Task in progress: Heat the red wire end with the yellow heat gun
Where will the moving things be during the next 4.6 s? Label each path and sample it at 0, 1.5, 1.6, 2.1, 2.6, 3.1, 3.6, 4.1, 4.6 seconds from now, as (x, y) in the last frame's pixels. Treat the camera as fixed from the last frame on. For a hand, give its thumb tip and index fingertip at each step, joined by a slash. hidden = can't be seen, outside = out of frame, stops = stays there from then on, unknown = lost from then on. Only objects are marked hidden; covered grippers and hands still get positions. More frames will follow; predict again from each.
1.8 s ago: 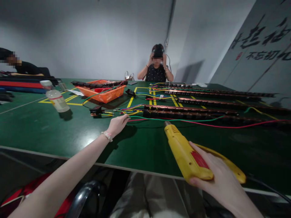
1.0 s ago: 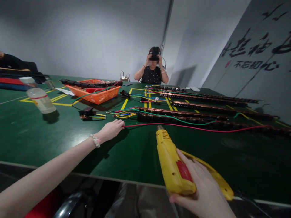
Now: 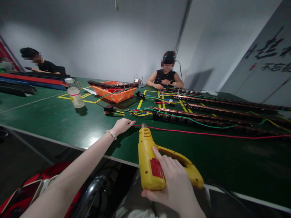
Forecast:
yellow heat gun: (152, 162) (160, 133) (161, 135) (154, 139) (137, 141) (151, 143) (172, 148) (163, 144) (135, 142)
long red wire: (213, 136) (200, 123) (200, 123) (203, 123) (206, 125) stops
left hand: (135, 122)/(130, 128) (132, 113)/(130, 116) (128, 111)/(128, 115) (137, 117)/(135, 118) (136, 116)/(132, 121) stops
right hand: (143, 194)/(154, 147) (153, 143)/(165, 124) (154, 146)/(165, 126) (145, 155)/(157, 129) (126, 161)/(140, 131) (145, 164)/(153, 131) (195, 154)/(190, 154) (177, 146)/(181, 155) (150, 143)/(148, 146)

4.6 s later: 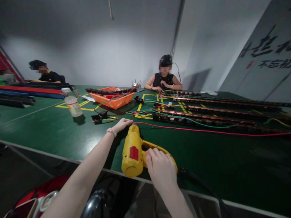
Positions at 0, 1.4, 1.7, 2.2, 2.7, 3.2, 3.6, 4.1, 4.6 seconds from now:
yellow heat gun: (134, 152) (177, 157) (170, 155) (139, 151) (136, 151) (159, 152) (169, 152) (155, 148) (134, 150)
long red wire: (208, 131) (210, 134) (210, 134) (213, 134) stops
left hand: (134, 121)/(129, 126) (134, 121)/(133, 127) stops
right hand: (149, 152)/(148, 155) (194, 159)/(192, 161) (183, 162)/(181, 157) (149, 166)/(148, 149) (147, 164)/(148, 150) (171, 164)/(172, 154) (183, 165)/(179, 152) (167, 158)/(163, 142) (145, 156)/(141, 143)

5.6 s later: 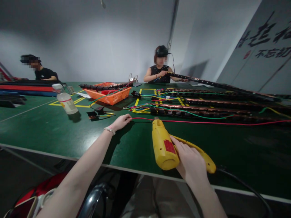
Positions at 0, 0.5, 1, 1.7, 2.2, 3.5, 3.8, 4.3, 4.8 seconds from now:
yellow heat gun: (165, 145) (178, 147) (152, 144) (135, 145) (137, 145) (169, 147) (154, 147) (130, 145) (148, 145)
long red wire: (206, 123) (203, 124) (202, 124) (207, 124) (206, 124) (208, 125) (209, 125) (212, 126) (212, 125)
right hand: (178, 154)/(172, 138) (185, 167)/(182, 139) (145, 163)/(159, 137) (124, 172)/(142, 138) (129, 171)/(145, 137) (162, 164)/(176, 141) (146, 166)/(162, 140) (118, 169)/(138, 138) (142, 168)/(155, 138)

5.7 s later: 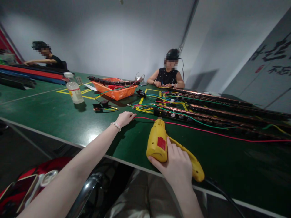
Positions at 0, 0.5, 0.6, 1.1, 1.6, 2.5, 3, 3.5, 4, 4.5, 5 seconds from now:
yellow heat gun: (159, 142) (130, 140) (128, 139) (134, 142) (147, 144) (161, 145) (134, 142) (131, 142) (149, 143) (172, 146) (159, 144)
right hand: (149, 156)/(168, 139) (117, 156)/(139, 134) (114, 157)/(137, 134) (122, 165)/(143, 136) (137, 165)/(156, 140) (151, 159)/(170, 142) (122, 160)/(143, 137) (120, 163)/(141, 136) (141, 163)/(157, 138) (167, 161)/(179, 142) (149, 162)/(166, 139)

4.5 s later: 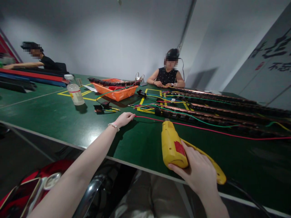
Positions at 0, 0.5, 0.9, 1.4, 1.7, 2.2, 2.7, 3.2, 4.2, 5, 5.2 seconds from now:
yellow heat gun: (175, 146) (162, 144) (141, 141) (133, 140) (139, 141) (163, 142) (169, 143) (147, 142) (144, 142) (168, 144) (165, 143)
left hand: (135, 115)/(131, 121) (135, 115)/(132, 120) (136, 115)/(132, 120) (135, 115)/(132, 120) (135, 116)/(132, 120) (135, 115)/(132, 120) (138, 121)/(134, 122) (137, 117)/(133, 119) (135, 115)/(131, 120) stops
right hand: (170, 161)/(182, 142) (152, 163)/(168, 139) (129, 162)/(150, 135) (121, 158)/(141, 134) (128, 164)/(147, 135) (155, 161)/(171, 139) (159, 158)/(179, 141) (135, 159)/(156, 138) (134, 166)/(151, 137) (187, 156)/(190, 154) (177, 160)/(184, 155)

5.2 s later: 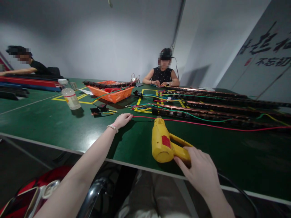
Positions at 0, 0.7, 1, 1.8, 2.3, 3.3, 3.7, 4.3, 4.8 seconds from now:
yellow heat gun: (163, 141) (133, 142) (134, 142) (169, 142) (157, 142) (144, 142) (166, 142) (166, 141) (140, 140)
right hand: (176, 157)/(183, 151) (146, 156)/(152, 149) (145, 157)/(154, 151) (182, 157)/(191, 154) (167, 157)/(178, 156) (154, 157)/(164, 151) (177, 157)/(188, 154) (176, 156)/(187, 156) (149, 153)/(159, 151)

